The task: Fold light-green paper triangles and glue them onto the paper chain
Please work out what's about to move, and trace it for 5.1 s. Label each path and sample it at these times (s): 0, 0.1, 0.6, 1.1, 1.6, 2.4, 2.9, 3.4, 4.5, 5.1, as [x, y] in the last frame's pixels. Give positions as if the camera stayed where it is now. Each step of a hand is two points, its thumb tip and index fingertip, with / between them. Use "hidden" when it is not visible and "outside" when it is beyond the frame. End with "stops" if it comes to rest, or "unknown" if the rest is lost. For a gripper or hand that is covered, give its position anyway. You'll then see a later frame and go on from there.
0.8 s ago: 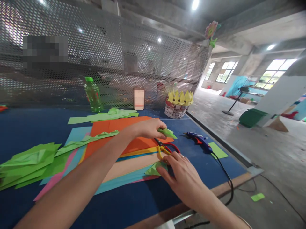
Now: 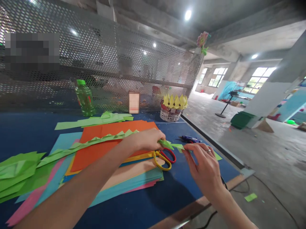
folded light-green paper triangle: [178, 147] [178, 147] [178, 149] [177, 149] [178, 149] [176, 152] [176, 152] [175, 152] [182, 151] [182, 152]
left hand: [164, 150]/[161, 147] [164, 150]/[161, 147] [166, 152]/[162, 149] [165, 153]/[164, 151] [165, 151]/[166, 152] [166, 152]/[170, 153] [167, 152]/[170, 153] [167, 152]/[171, 154] [166, 150]/[167, 152] [167, 150]/[167, 152]
right hand: [186, 150]/[185, 152] [185, 150]/[184, 152] [184, 151]/[183, 153] [184, 151]/[182, 151] [182, 151]/[178, 142] [181, 151]/[179, 154] [180, 152]/[179, 154] [180, 152]/[178, 154] [179, 152]/[179, 141] [176, 152]/[177, 141]

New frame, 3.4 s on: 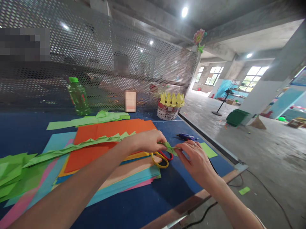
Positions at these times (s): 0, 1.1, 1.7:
folded light-green paper triangle: [172, 150] [178, 148] [178, 149]
right hand: [176, 149]/[175, 151] [176, 149]/[176, 139] [173, 150]/[174, 138]

